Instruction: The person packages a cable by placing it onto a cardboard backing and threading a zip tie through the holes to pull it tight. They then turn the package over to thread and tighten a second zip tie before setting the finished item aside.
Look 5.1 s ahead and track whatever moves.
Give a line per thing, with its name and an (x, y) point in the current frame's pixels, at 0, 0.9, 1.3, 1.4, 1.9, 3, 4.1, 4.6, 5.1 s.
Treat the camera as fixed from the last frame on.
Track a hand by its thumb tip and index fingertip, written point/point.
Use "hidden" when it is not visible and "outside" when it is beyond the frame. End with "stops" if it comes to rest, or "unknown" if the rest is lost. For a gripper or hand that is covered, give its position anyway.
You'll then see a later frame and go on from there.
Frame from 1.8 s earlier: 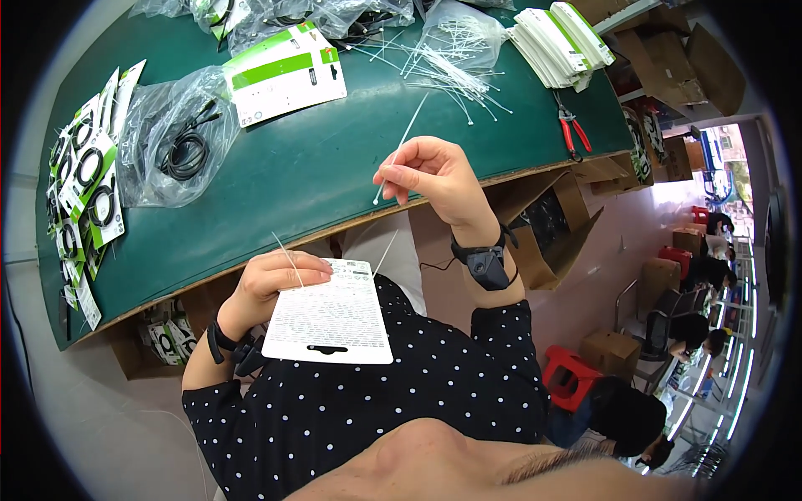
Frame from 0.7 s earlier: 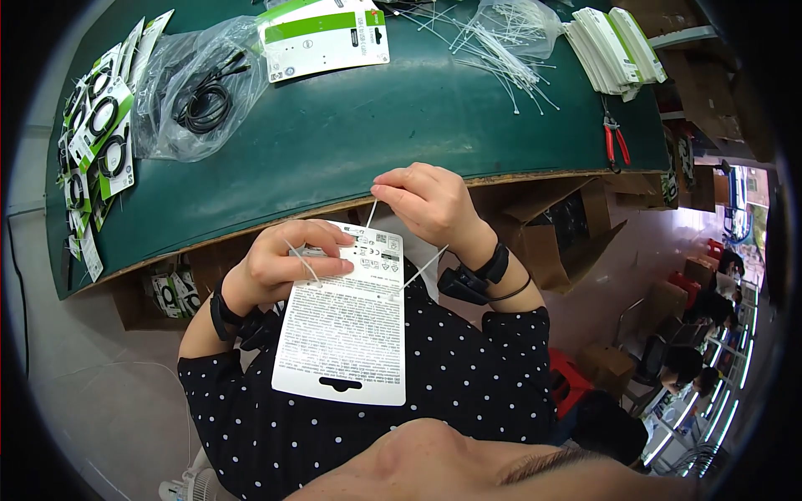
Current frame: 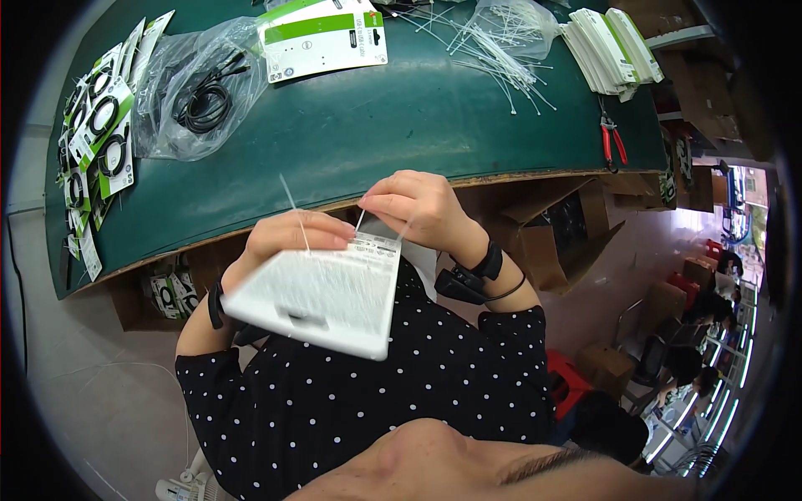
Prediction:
green and white card with attached black cable: (328, 291) (331, 157) (331, 160) (328, 159) (338, 152) (386, 227) (335, 158) (334, 165) (337, 166)
white zip tie: (361, 218) hidden hidden hidden hidden (387, 139) (354, 213) (359, 195) (354, 196)
left hand: (331, 268)/(344, 245) (315, 180)/(335, 171) (318, 182)/(335, 175) (317, 182)/(332, 175) (341, 194)/(343, 184) (324, 215)/(336, 194) (331, 187)/(336, 182) stops
right hand: (379, 205)/(373, 202) (364, 225)/(356, 214) (363, 224)/(357, 211) (375, 208)/(371, 193) (359, 197)/(360, 188) (374, 207)/(346, 192) (365, 237)/(363, 233) (376, 216)/(376, 208) (370, 202)/(372, 195)

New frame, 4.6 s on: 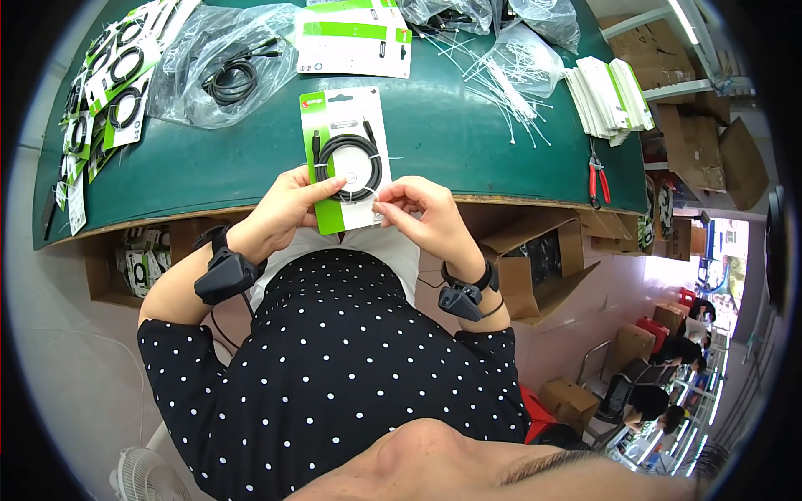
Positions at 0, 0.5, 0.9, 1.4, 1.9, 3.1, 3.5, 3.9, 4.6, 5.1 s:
green and white card with attached black cable: (346, 160) (349, 161) (349, 160) (350, 161) (347, 155) (351, 157) (351, 159) (327, 151) (78, 62) (122, 69)
white zip tie: (366, 192) (361, 192) (357, 191) (357, 197) (359, 192) (342, 192) (342, 196) (331, 195) hidden hidden
left hand: (340, 178)/(344, 180) (342, 177)/(346, 179) (345, 175)/(347, 178) (346, 175)/(349, 179) (342, 170)/(346, 172) (327, 166)/(349, 168) (329, 173)/(349, 174) (318, 177)/(329, 166) (84, 79)/(95, 72) (231, 79)/(232, 66)
right hand: (379, 213)/(379, 207) (375, 200)/(378, 193) (368, 201)/(372, 195) (365, 208)/(368, 202) (378, 197)/(380, 189) (359, 210)/(358, 180) (361, 212)/(361, 190) (357, 225)/(353, 206) (364, 189)/(359, 189) (359, 196)/(357, 197)

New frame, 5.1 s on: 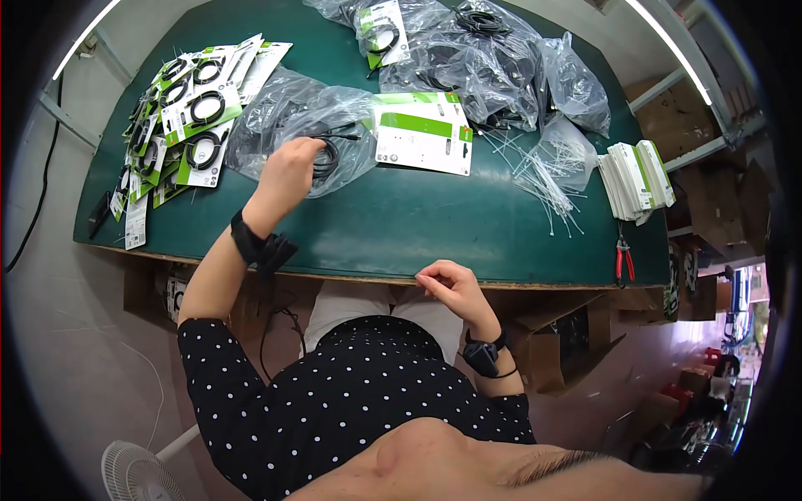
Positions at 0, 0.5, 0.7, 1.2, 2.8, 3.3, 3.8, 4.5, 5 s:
coiled black cable: (321, 158) (325, 169) (347, 178) (401, 201) (407, 263) (434, 254) (429, 255) (427, 269) (429, 294)
left hand: (316, 155)/(317, 143) (316, 160)/(314, 144) (336, 171)/(336, 164) (382, 203)/(386, 200) (432, 271)/(438, 286) (415, 266)/(431, 260) (404, 233)/(430, 243) (403, 220)/(436, 234) (418, 243)/(449, 265)
right hand: (422, 279)/(419, 279) (423, 281)/(421, 281) (424, 279)/(421, 280) (415, 267)/(407, 255) (446, 265)/(439, 266) (454, 244)/(452, 253) (444, 244)/(445, 257) (451, 251)/(440, 269) (450, 283)/(452, 311)

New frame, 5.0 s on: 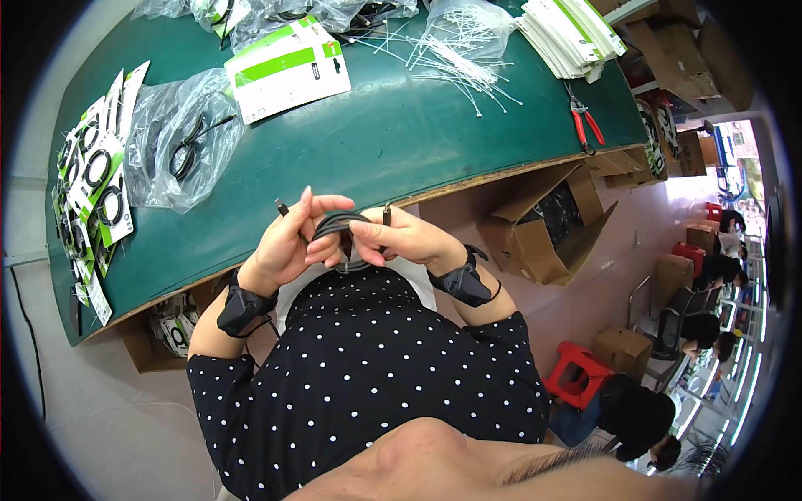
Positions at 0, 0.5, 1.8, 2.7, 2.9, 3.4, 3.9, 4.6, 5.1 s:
coiled black cable: (342, 238) (349, 264) (344, 243) (349, 279) (353, 283) (353, 259) (357, 226) (396, 146) (333, 186)
green and white backing card: (291, 81) (291, 81) (291, 81) (291, 81) (291, 81) (291, 81) (291, 81) (298, 72) (346, 188)
left hand: (304, 189)/(351, 197) (344, 227)/(355, 233) (335, 207)/(350, 201) (363, 241)/(378, 246) (371, 244)/(385, 250) (375, 219)/(391, 230) (369, 180)/(391, 192) (280, 112)/(287, 91) (326, 224)/(332, 210)
right hand: (356, 218)/(376, 247) (349, 238)/(375, 264) (353, 196)/(354, 229) (393, 296)/(391, 288) (396, 301)/(392, 293) (390, 277)/(393, 267) (394, 248)/(389, 239) (414, 179)/(416, 166) (353, 207)/(350, 195)

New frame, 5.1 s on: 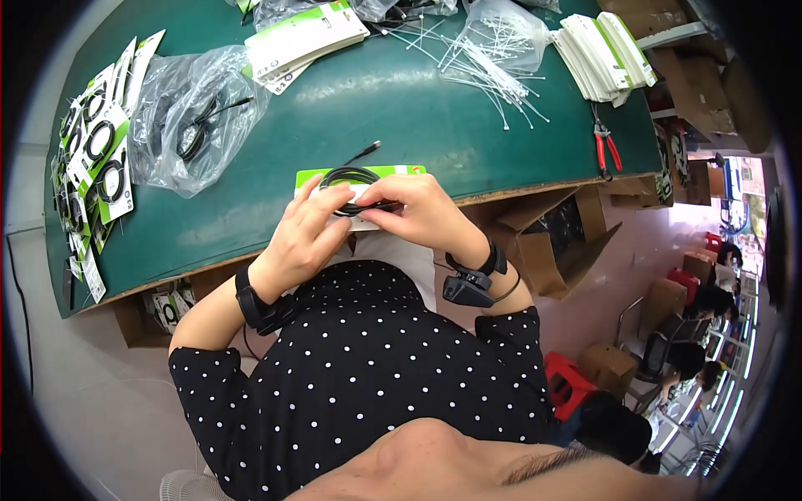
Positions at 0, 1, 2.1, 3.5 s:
green and white backing card: (363, 192) (368, 205) (376, 205) (386, 194)
left hand: (339, 227)/(347, 214) (343, 245)/(356, 233) (343, 237)/(354, 230) (346, 215)/(352, 205)
right hand: (369, 212)/(367, 200) (377, 231)/(373, 221) (494, 103)/(494, 101) (464, 209)/(471, 207)

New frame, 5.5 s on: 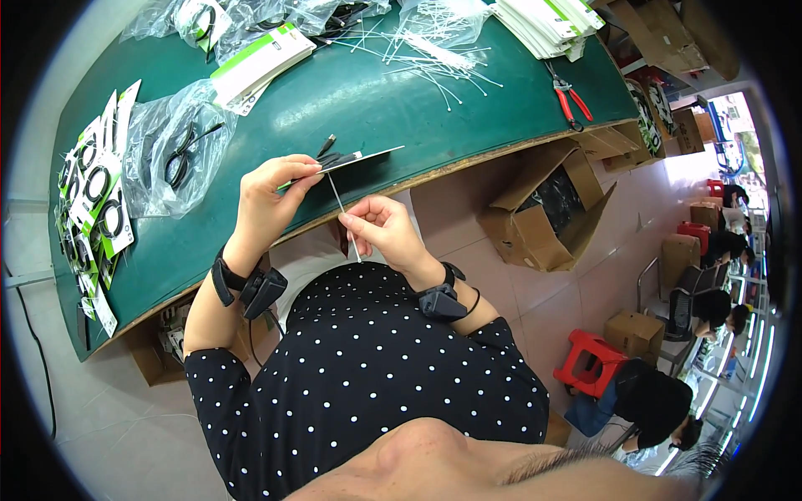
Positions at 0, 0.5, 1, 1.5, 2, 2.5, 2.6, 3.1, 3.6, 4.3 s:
coiled black cable: hidden (328, 168) hidden hidden hidden hidden hidden hidden hidden (319, 250)
green and white backing card: hidden (354, 172) (352, 249) (353, 265) (348, 270) (343, 270) (343, 271) (346, 276) (362, 267) (346, 259)
white zip tie: (343, 213) (340, 214) (339, 207) (335, 230) hidden hidden hidden hidden hidden (345, 226)
right hand: (343, 217)/(346, 220) (337, 204)/(333, 197) (347, 219)/(334, 201) (351, 228)/(337, 220) (350, 241)/(347, 235) (351, 243)/(346, 237) (350, 244)/(345, 238) (353, 253)/(347, 247) (378, 220)/(372, 212) (344, 223)/(348, 230)

